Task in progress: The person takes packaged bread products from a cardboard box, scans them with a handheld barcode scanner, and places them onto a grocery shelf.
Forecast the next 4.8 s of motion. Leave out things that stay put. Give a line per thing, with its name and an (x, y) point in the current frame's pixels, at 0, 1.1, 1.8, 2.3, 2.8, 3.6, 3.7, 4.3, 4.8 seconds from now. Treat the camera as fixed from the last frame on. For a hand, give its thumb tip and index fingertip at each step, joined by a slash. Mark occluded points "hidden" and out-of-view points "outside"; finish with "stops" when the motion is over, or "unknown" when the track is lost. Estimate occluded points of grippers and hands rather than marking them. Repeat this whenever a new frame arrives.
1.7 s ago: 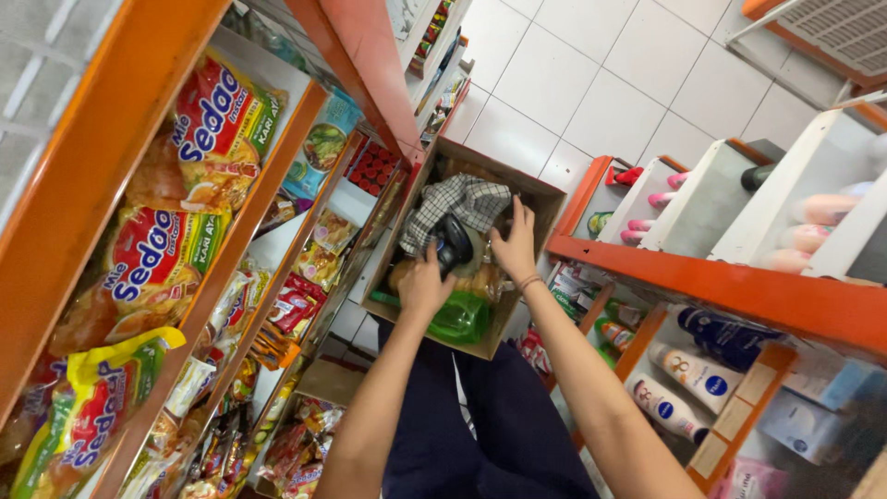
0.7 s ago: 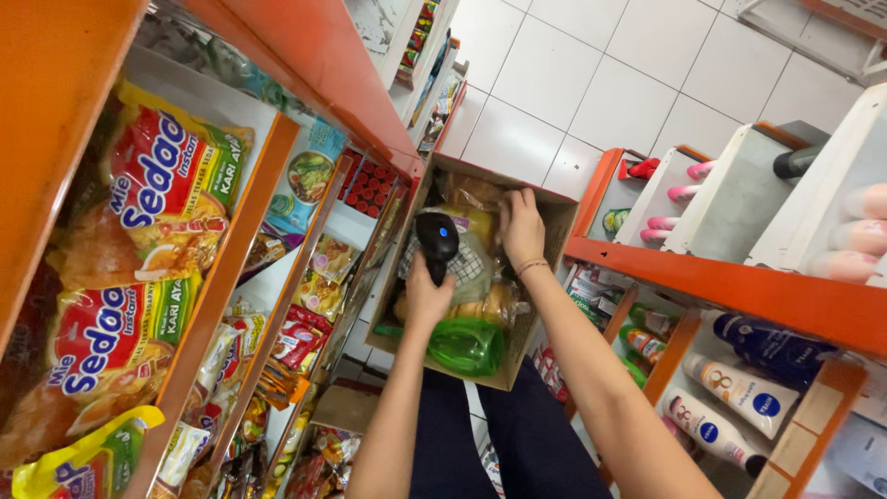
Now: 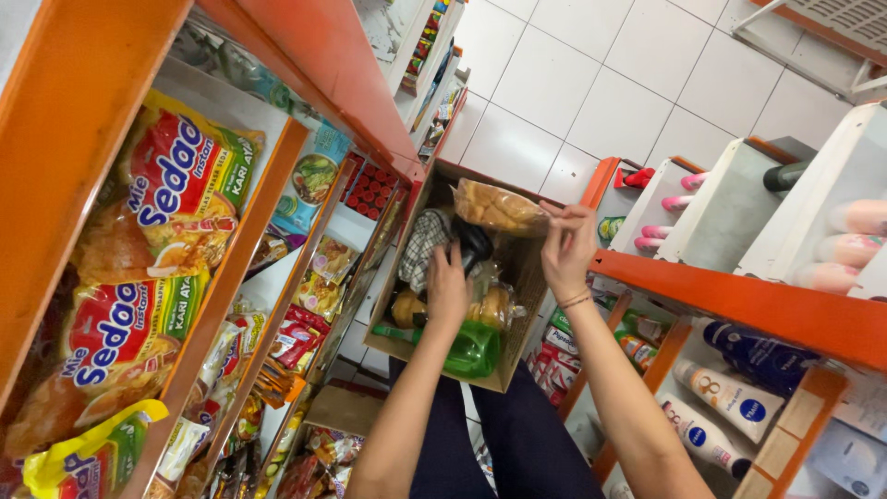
black handheld barcode scanner: (470, 244) (474, 213) stops
black-and-white checkered cloth: (424, 247) (424, 247) (441, 210) (497, 228) (501, 247) stops
olive green cloth: (480, 284) (480, 284) (480, 284) (480, 284) (446, 230) (553, 343) (560, 381) (432, 464) (361, 485)
yellow BreadMart bread pack: (499, 209) (522, 255) (572, 261) (570, 271) (575, 276) (531, 316) (497, 349) (514, 483) (546, 481)
left hand: (467, 281)/(453, 243) (505, 290)/(473, 255) (453, 240)/(415, 206) (493, 273)/(487, 236) (449, 243)/(421, 227) (538, 410)/(584, 379) (589, 472)/(632, 437) outside/(499, 494) outside/(302, 467)
right hand: (554, 216)/(557, 222) (608, 246)/(562, 224) (596, 276)/(596, 253) (594, 289)/(597, 261) (596, 295)/(598, 269) (591, 348)/(578, 296) (593, 378)/(570, 318) (584, 454)/(553, 373) (674, 449)/(611, 386)

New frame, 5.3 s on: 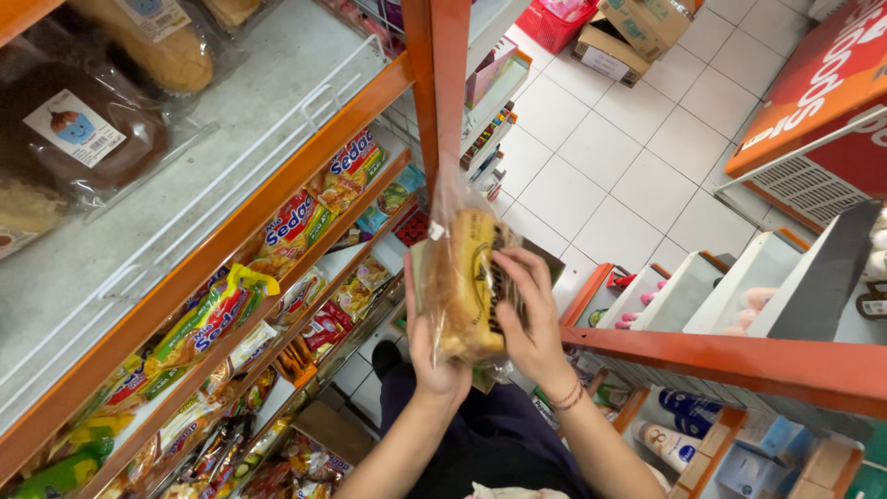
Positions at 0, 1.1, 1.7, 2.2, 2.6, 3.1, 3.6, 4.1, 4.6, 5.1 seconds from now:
black-and-white checkered cloth: (527, 262) (527, 262) (527, 262) (527, 262) (527, 262) (527, 262) (533, 268) (550, 262) (599, 334) (556, 337)
olive green cloth: (421, 277) (471, 243) (471, 265) (560, 333) (454, 213) (482, 276) (466, 280) hidden hidden hidden
yellow BreadMart bread pack: (468, 284) (497, 303) (524, 274) (530, 254) (605, 284) (612, 321) (594, 330) (588, 318) (562, 289) (549, 272)
left hand: (435, 310)/(416, 255) (476, 291)/(491, 233) (476, 322)/(496, 281) (545, 365)/(580, 360) (453, 237)/(452, 203) (486, 277)/(479, 259) (526, 286)/(530, 264) (542, 297)/(545, 248) (574, 391)/(563, 374) (541, 402)/(529, 388)
right hand: (492, 302)/(497, 250) (536, 298)/(517, 291) (599, 257)/(551, 238) (591, 278)/(543, 254) (651, 307)/(635, 271) (632, 340)/(645, 320) (612, 345)/(623, 330) (623, 335)/(623, 308) (611, 326)/(607, 292) (615, 302)/(596, 280)

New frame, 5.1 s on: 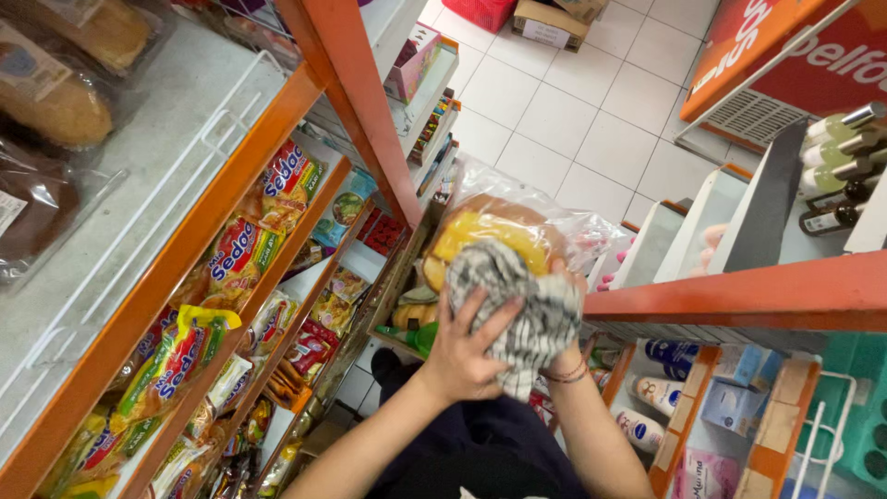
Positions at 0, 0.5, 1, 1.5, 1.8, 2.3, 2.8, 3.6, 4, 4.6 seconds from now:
black handheld barcode scanner: (475, 226) (475, 226) (475, 226) (475, 226) (475, 226) (475, 226) (483, 241) (479, 237) (544, 291) (499, 274)
black-and-white checkered cloth: (513, 313) (437, 366) (435, 298) (480, 278) (428, 204) (439, 263) stops
yellow BreadMart bread pack: (499, 249) (466, 275) (456, 259) (449, 264) (492, 282) (582, 264) (581, 266) (577, 258) (557, 251) (555, 238)
left hand: (510, 378)/(496, 367) (434, 340)/(414, 284) (491, 359)/(466, 337) (501, 349)/(479, 346) (469, 263)/(442, 270) (460, 288)/(451, 272) (496, 255)/(482, 263) (464, 252)/(478, 256) (544, 352)/(541, 327) (511, 328)/(502, 294)
right hand: (565, 267)/(545, 249) (543, 261)/(501, 236) (517, 285)/(487, 238) (522, 286)/(490, 251) (541, 287)/(505, 250) (634, 291)/(610, 260) (620, 288)/(604, 272) (621, 279)/(601, 260) (604, 278)/(582, 254) (599, 264)/(581, 237)

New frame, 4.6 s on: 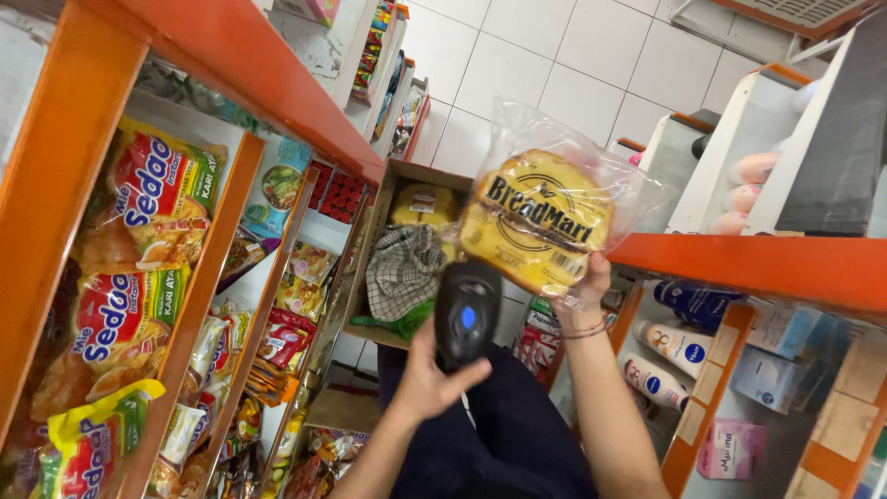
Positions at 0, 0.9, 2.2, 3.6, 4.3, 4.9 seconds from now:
yellow BreadMart bread pack: (538, 222) (464, 271) hidden hidden hidden hidden
left hand: (489, 367)/(475, 320) (402, 350)/(369, 274) unknown
right hand: (595, 256)/(570, 217) (539, 277)/(502, 234) unknown

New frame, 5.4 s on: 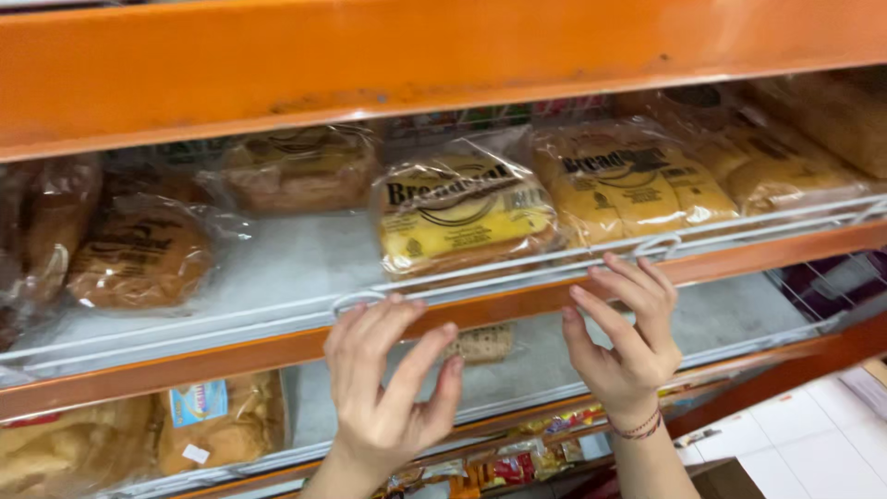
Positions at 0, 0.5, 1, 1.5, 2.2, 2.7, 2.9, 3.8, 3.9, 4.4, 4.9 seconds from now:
yellow bread pack with purple label: hidden hidden (716, 473) (716, 473) (743, 495) (760, 467) (771, 463) outside outside (358, 412) (351, 390)
left hand: (452, 353)/(446, 331) outside/(682, 486) outside outside/(731, 488) outside/(714, 480) (705, 443)/(711, 449) (723, 462)/(725, 438) outside/(474, 489) outside/(427, 494) outside/(272, 459) (306, 465)/(281, 426)
right hand: (569, 299)/(576, 290) (785, 466)/(795, 454) outside/(826, 498) outside outside outside outside outside/(594, 460) outside/(553, 456) (432, 457)/(439, 396) (420, 422)/(428, 373)

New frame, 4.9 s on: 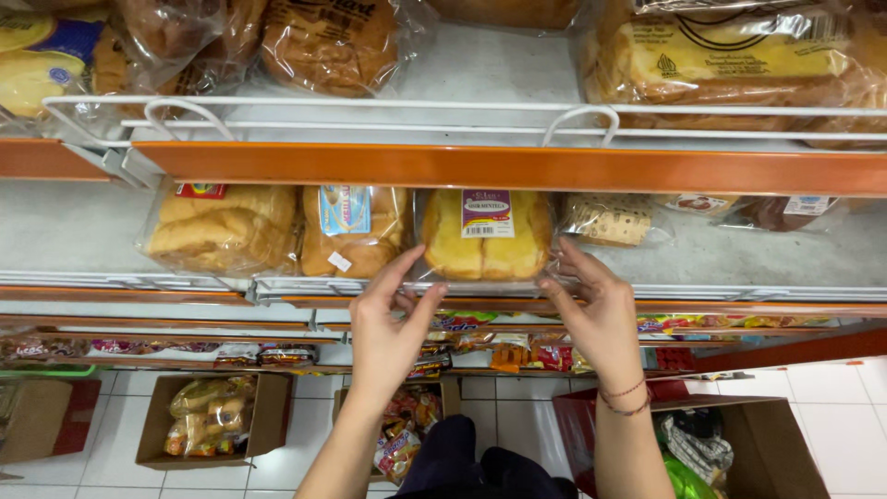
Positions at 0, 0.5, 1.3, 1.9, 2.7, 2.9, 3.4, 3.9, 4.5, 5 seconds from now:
clear bag of golden bread rolls: hidden hidden hidden hidden hidden hidden (732, 488) (758, 476) (771, 452) (809, 435)
left hand: (441, 287)/(420, 247) (452, 276)/(431, 249) (452, 290)/(444, 269) (518, 340)/(516, 312) (751, 483)/(764, 457) (764, 486)/(773, 469) outside/(780, 498) (782, 497)/(799, 485) (817, 455)/(839, 434) (820, 379)/(798, 358)
right hand: (544, 281)/(562, 238) (550, 268)/(566, 243) (541, 276)/(541, 263) (581, 324)/(608, 295) (816, 489)/(825, 476) (844, 498)/(849, 491) outside outside (779, 479)/(749, 464) outside/(848, 462)

